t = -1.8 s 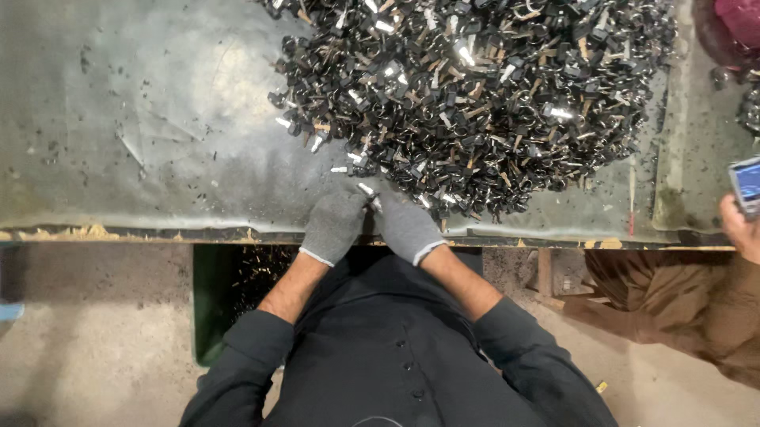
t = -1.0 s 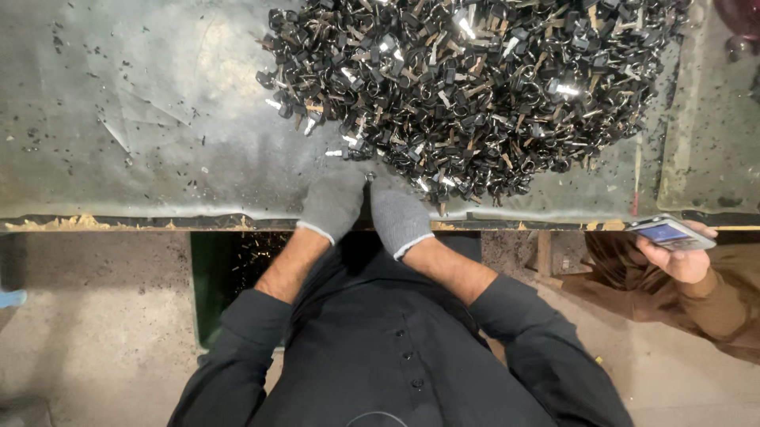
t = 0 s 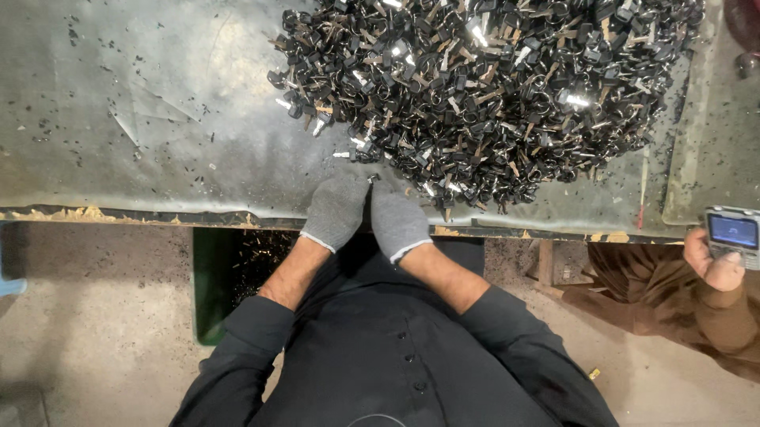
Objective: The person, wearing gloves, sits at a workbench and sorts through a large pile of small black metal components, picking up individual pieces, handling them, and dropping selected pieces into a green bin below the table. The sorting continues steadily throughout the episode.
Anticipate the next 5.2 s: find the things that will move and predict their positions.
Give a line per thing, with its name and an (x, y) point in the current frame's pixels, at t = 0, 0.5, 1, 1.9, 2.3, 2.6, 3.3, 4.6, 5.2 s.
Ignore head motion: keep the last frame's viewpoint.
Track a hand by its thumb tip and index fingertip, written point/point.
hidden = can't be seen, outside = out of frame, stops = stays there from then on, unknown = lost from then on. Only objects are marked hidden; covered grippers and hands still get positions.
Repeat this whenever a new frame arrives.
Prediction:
small metal trimming blade: (381, 190) (382, 187) (380, 195) (382, 198) (370, 201) (377, 192) hidden (377, 192) (368, 222)
left hand: (361, 189)/(366, 171) (364, 194)/(362, 183) (365, 193)/(364, 187) (363, 195)/(355, 192) (358, 201)/(358, 196) (361, 199)/(356, 194) (356, 195)/(353, 194) (358, 205)/(353, 205) (358, 195)/(365, 178)
right hand: (383, 202)/(385, 185) (384, 194)/(385, 169) (378, 200)/(378, 171) (385, 204)/(379, 172) (375, 210)/(379, 184) (377, 201)/(381, 173) (376, 191)/(373, 164) (373, 210)/(387, 181) (366, 224)/(371, 193)

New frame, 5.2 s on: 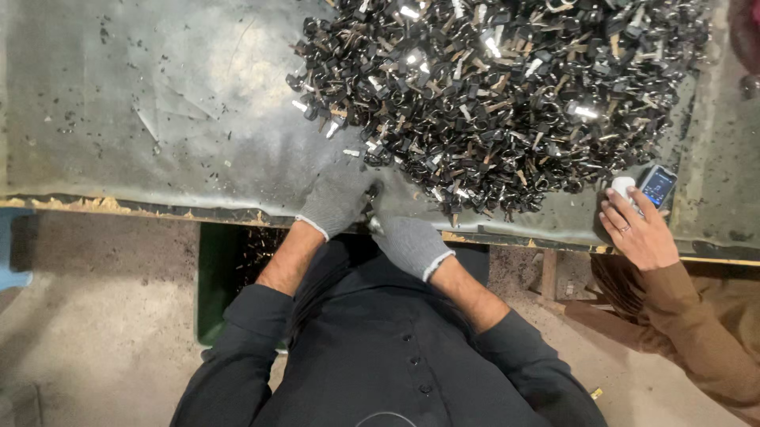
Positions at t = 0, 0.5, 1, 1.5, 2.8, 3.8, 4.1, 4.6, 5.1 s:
small metal trimming blade: (375, 224) (374, 192) (380, 195) (381, 189) (386, 207) hidden hidden (386, 196) (380, 191)
black-headed keys on a ring: (367, 158) (367, 158) (367, 158) (367, 158) (387, 180) (379, 181) (377, 182) (377, 182) (380, 176)
left hand: (366, 198)/(373, 182) (362, 195)/(362, 185) (366, 199)/(366, 185) (366, 203)/(365, 190) (381, 189)/(379, 171) (374, 203)/(373, 201) (370, 199)/(367, 194) (367, 193)/(367, 181) (368, 197)/(365, 193)
right hand: (374, 226)/(380, 196) (374, 207)/(385, 174) (386, 211)/(394, 188) (384, 201)/(394, 178) (386, 214)/(389, 181) (399, 194)/(401, 184) (398, 205)/(397, 193) (380, 201)/(384, 180) (382, 198)/(392, 181)

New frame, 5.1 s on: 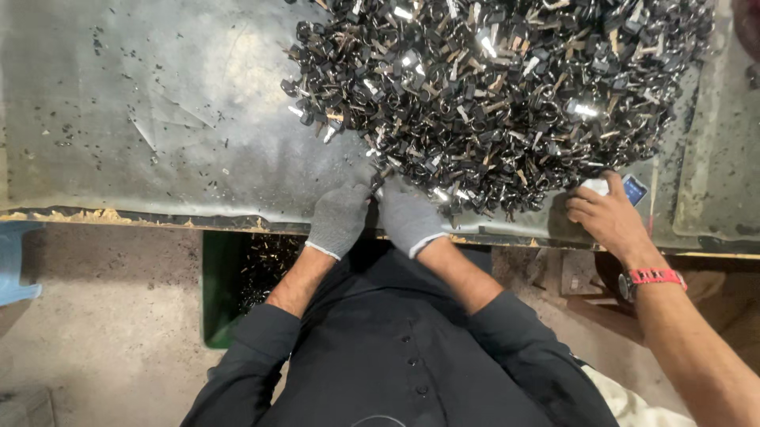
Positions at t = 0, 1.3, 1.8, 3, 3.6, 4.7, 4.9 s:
black-headed keys on a ring: (379, 179) (376, 186) (380, 185) (373, 195) (377, 193) (379, 190) (382, 186)
right hand: (382, 201)/(391, 183) (384, 213)/(392, 192) (371, 215)/(375, 206) (387, 201)/(372, 172) (389, 202)/(377, 174) (380, 214)/(390, 177) (394, 205)/(401, 194)

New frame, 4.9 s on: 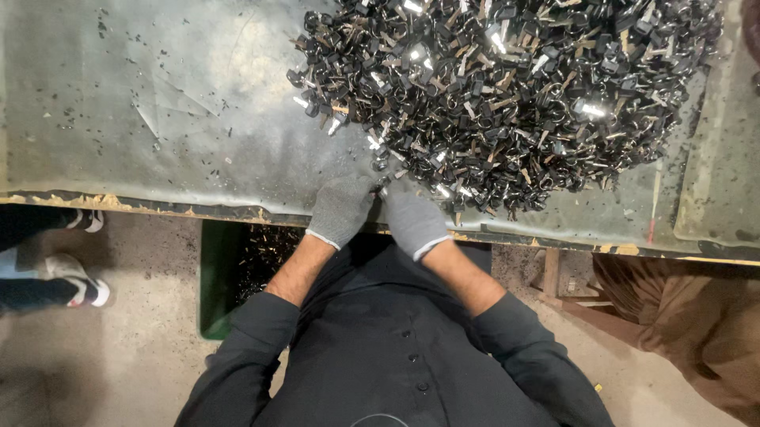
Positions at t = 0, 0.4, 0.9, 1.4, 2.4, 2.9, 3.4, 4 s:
small metal trimming blade: (384, 192) (385, 190) (391, 188) (393, 182) (395, 201) (396, 201) (394, 201) (393, 186)
black-headed keys on a ring: hidden hidden hidden hidden (381, 155) (385, 161) (380, 173) (390, 170)
left hand: (372, 193)/(373, 184) (375, 195)/(380, 177) (374, 191)/(376, 181) (370, 197)/(372, 183) (323, 201)/(318, 199) (377, 172)/(375, 160) (378, 188)/(369, 171) (386, 173)/(393, 162)
right hand: (396, 201)/(403, 190) (385, 202)/(394, 193) (393, 200)/(391, 192) (389, 197)/(392, 192) (394, 207)/(398, 163) (390, 213)/(391, 169) (389, 211)/(396, 172) (393, 199)/(400, 180)

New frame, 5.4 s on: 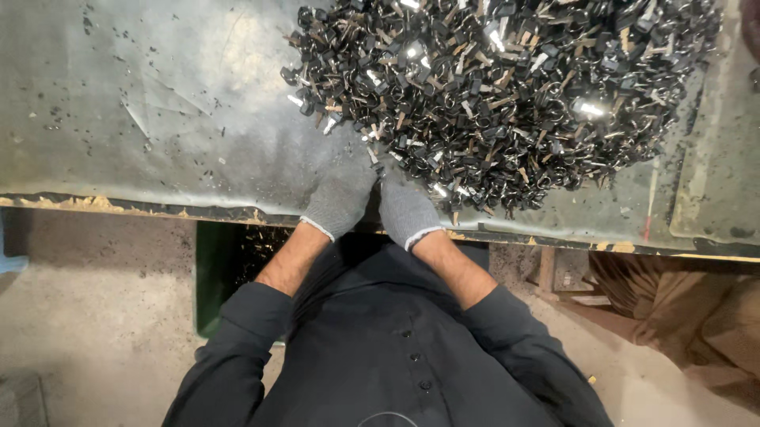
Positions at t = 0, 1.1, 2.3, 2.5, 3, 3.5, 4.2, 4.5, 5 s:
small metal trimming blade: hidden (385, 191) (377, 196) (378, 197) (366, 214) (380, 185) (385, 197) (391, 180) (381, 192)
black-headed keys on a ring: hidden hidden hidden hidden hidden hidden (397, 156) (383, 171) (374, 179)
left hand: (367, 186)/(377, 166) (368, 191)/(375, 167) (369, 199)/(363, 202) (366, 194)/(363, 197) (370, 179)/(377, 154) (366, 192)/(373, 181) (392, 141)/(389, 129) (373, 186)/(381, 173) (364, 191)/(364, 182)
right hand: (385, 202)/(390, 161) (390, 198)/(398, 167) (387, 205)/(395, 198) (368, 211)/(369, 200) (369, 229)/(375, 218) (391, 194)/(398, 163) (388, 213)/(396, 194) (389, 194)/(402, 186) (379, 206)/(383, 189)

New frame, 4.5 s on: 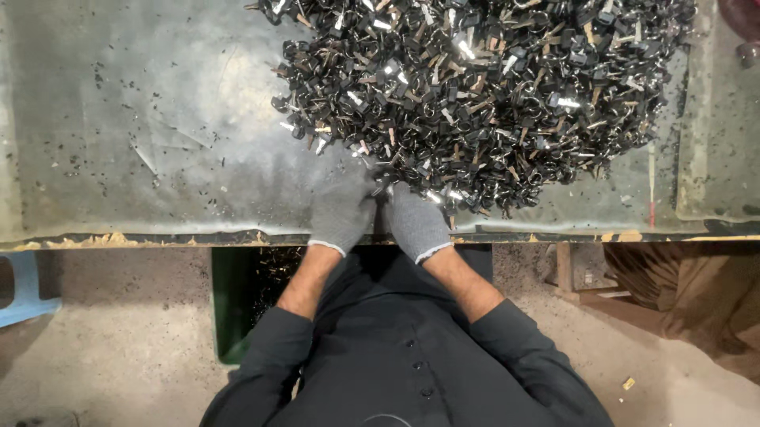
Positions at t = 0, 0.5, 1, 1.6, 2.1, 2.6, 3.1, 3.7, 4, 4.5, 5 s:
small metal trimming blade: (389, 192) (380, 205) (386, 199) (379, 204) (377, 201) (384, 189) (372, 209) (382, 202) (382, 201) (383, 223) (389, 211)
black-headed keys on a ring: (380, 184) (373, 193) (376, 192) (372, 194) (371, 193) (370, 188) (373, 194) (375, 196) (374, 193) (373, 204) (370, 196)
left hand: (372, 199)/(378, 186) (364, 205)/(363, 197) (370, 206)/(365, 201) (363, 206)/(362, 199) (366, 205)/(365, 193) (362, 206)/(360, 190) (360, 211)/(358, 210) (367, 211)/(362, 211) (362, 209)/(363, 203) (369, 219)/(360, 216) (365, 207)/(364, 192)
right hand: (390, 206)/(402, 197) (380, 219)/(383, 201) (383, 211)/(390, 200) (383, 216)/(393, 204) (393, 218)/(391, 206) (381, 201)/(389, 193) (389, 219)/(392, 203) (380, 218)/(391, 202) (382, 217)/(393, 205) (384, 234)/(380, 207) (387, 220)/(394, 194)

